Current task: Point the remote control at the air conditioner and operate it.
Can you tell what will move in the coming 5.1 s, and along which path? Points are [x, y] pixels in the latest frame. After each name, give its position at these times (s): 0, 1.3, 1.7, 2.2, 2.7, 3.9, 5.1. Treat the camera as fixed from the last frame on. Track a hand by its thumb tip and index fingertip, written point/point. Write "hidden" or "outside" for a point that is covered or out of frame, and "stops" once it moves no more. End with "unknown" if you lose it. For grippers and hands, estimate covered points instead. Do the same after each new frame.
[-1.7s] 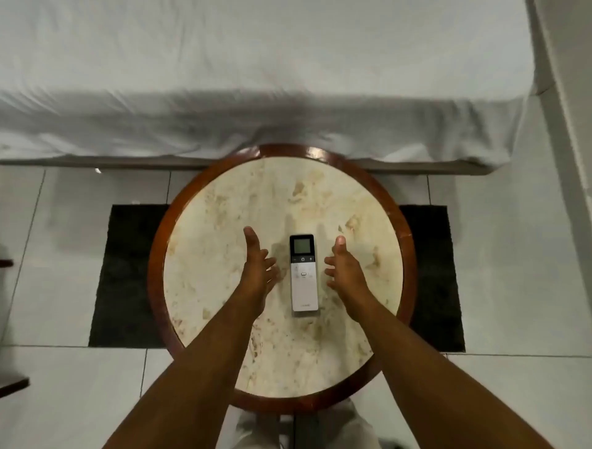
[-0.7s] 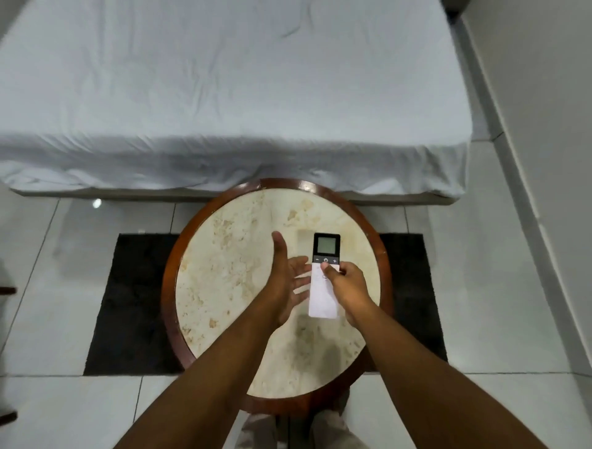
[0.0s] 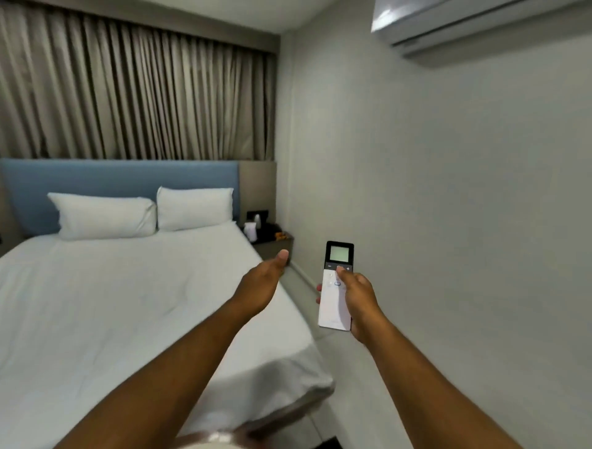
white remote control: [336, 285] outside outside outside outside outside outside
left hand: [286, 245]/[285, 261] [497, 32]/outside [500, 22]/outside [492, 29]/outside [479, 33]/outside [461, 45]/outside [446, 51]/outside
right hand: [338, 267]/[334, 278] outside outside outside outside outside outside/[580, 24]

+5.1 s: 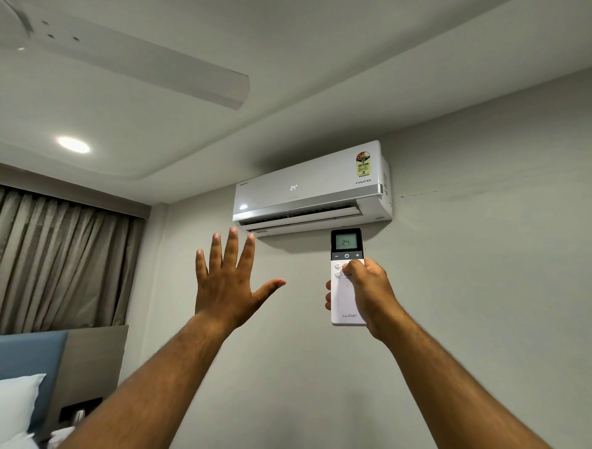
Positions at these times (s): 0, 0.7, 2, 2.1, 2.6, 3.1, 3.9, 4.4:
white remote control: [348, 277] [345, 274] [341, 275] [342, 275] [338, 275] [334, 276] stops
left hand: [279, 280]/[246, 233] [277, 280]/[244, 232] [278, 279]/[245, 230] [278, 278]/[245, 229] [275, 282]/[243, 231] [268, 284]/[234, 237] stops
right hand: [347, 268]/[341, 270] [344, 266]/[338, 267] [340, 266]/[335, 266] [340, 266]/[336, 267] [336, 265]/[332, 266] [332, 267]/[327, 267] stops

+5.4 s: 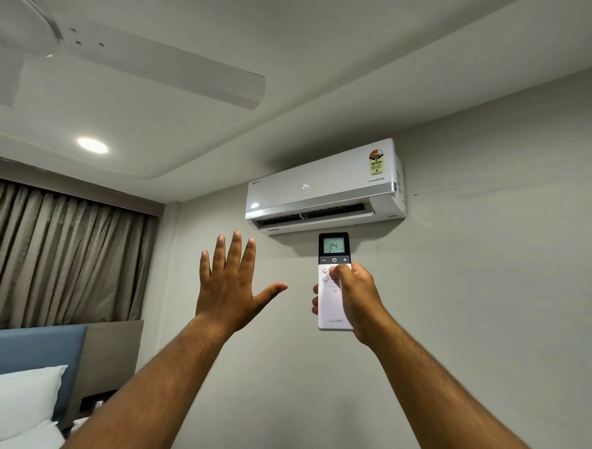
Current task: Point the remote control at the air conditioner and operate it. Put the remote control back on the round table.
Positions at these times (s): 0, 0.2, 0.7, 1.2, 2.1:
white remote control: [335, 281] [322, 286] [215, 348] outside hidden
left hand: [281, 284]/[248, 236] [274, 284]/[244, 243] [187, 338]/[195, 346] outside unknown
right hand: [333, 271]/[329, 274] [321, 267]/[317, 279] [216, 327]/[208, 336] outside unknown

